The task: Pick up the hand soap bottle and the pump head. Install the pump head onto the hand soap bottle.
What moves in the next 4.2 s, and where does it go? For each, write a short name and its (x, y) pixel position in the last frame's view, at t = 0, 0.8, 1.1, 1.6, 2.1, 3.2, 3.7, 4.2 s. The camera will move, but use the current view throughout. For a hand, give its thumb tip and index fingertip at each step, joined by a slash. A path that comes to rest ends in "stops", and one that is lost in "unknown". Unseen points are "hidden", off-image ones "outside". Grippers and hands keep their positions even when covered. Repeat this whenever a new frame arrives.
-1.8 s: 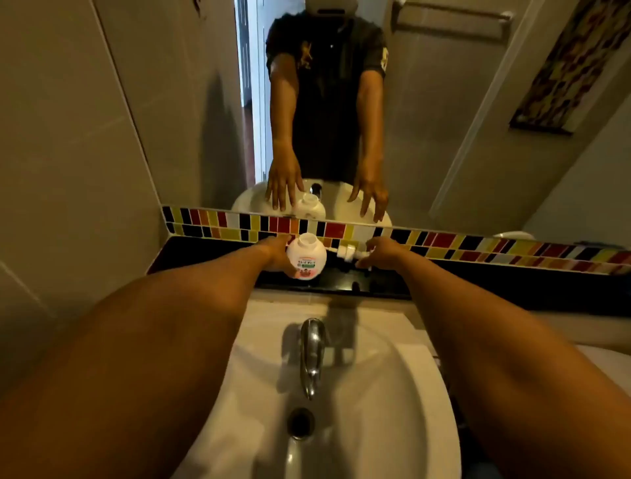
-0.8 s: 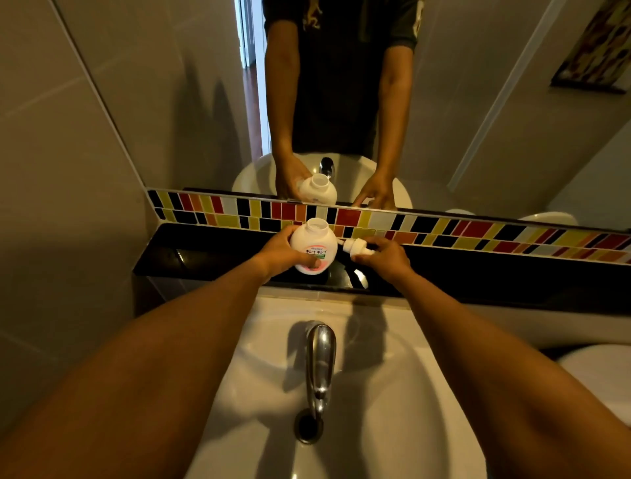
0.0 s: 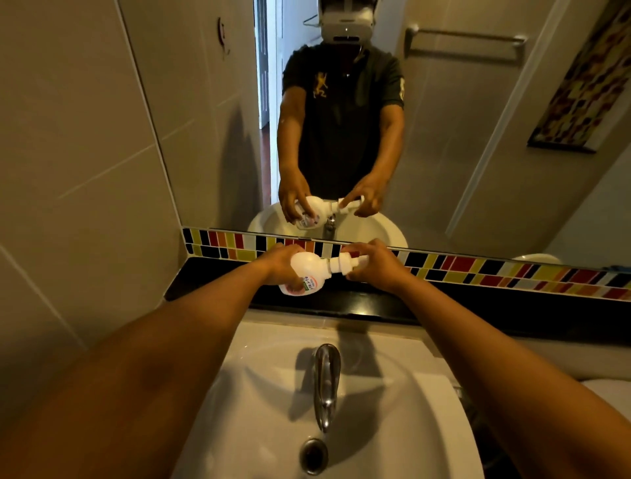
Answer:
white hand soap bottle: (306, 274) (316, 273) (317, 270) (318, 274) (321, 276) (327, 274) (325, 270) (325, 266)
white pump head: (346, 263) (349, 253) (350, 248) (351, 246) (352, 245) (358, 239) (355, 235) (357, 234)
left hand: (303, 291)/(304, 257) (314, 287)/(317, 260) (315, 283)/(317, 258) (320, 285)/(319, 263) (322, 285)/(321, 269) (323, 275)/(324, 265) (324, 273)/(323, 260) (323, 270)/(322, 254)
right hand: (349, 277)/(345, 249) (342, 255)/(354, 225) (346, 249)/(354, 233) (338, 255)/(343, 244) (340, 253)/(341, 250) (345, 253)/(344, 252) (345, 245)/(344, 246) (339, 237)/(343, 249)

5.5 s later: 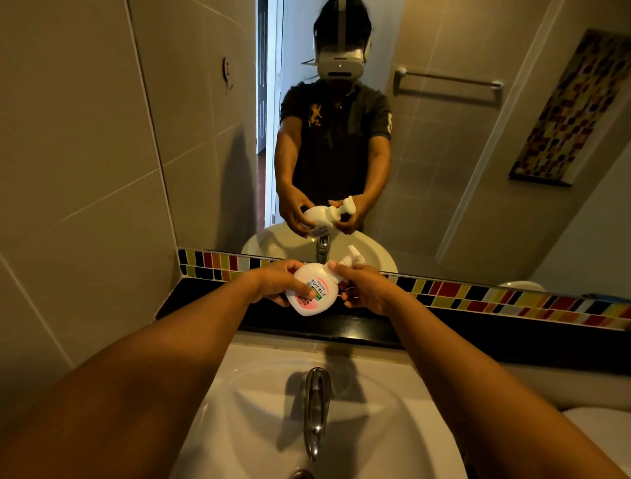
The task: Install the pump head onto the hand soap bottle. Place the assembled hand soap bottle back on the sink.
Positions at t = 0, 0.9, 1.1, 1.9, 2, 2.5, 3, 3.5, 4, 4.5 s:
white hand soap bottle: (313, 289) (313, 282) (311, 281) (316, 282) (317, 284) (325, 276) (328, 280) (326, 278) (327, 295) (327, 297)
white pump head: (346, 263) (344, 255) (344, 255) (349, 255) (350, 255) (359, 253) (362, 257) (346, 246) (342, 266) (333, 273)
left hand: (311, 295)/(310, 276) (312, 288)/(309, 268) (311, 288)/(308, 268) (317, 288)/(313, 270) (316, 286)/(314, 273) (328, 284)/(320, 260) (333, 290)/(322, 261) (329, 284)/(317, 266) (323, 304)/(320, 280) (323, 309)/(320, 285)
right hand: (328, 263)/(330, 277) (327, 259)/(328, 269) (331, 271)/(331, 269) (329, 261)/(331, 266) (330, 262)/(330, 265) (339, 253)/(342, 262) (342, 257)/(345, 265) (337, 283)/(339, 274) (332, 306)/(335, 284) (331, 308)/(335, 285)

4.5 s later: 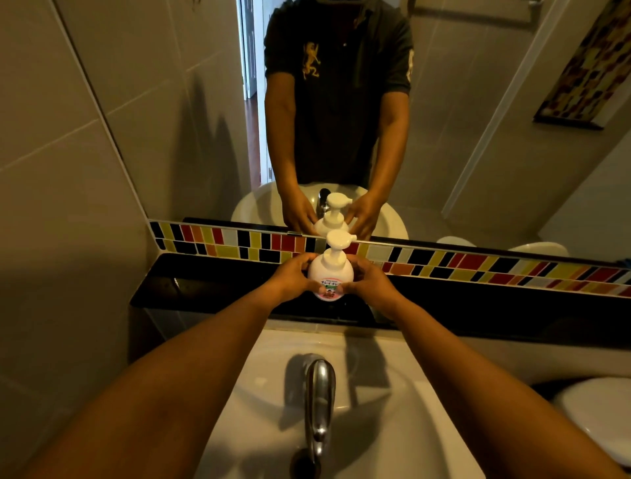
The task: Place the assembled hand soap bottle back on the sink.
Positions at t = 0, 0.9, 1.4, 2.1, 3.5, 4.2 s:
right hand: (335, 288)/(339, 260) (333, 244)/(349, 235) (329, 248)/(344, 232) (329, 244)/(346, 230) (337, 252)/(348, 227) (339, 285)/(345, 263)

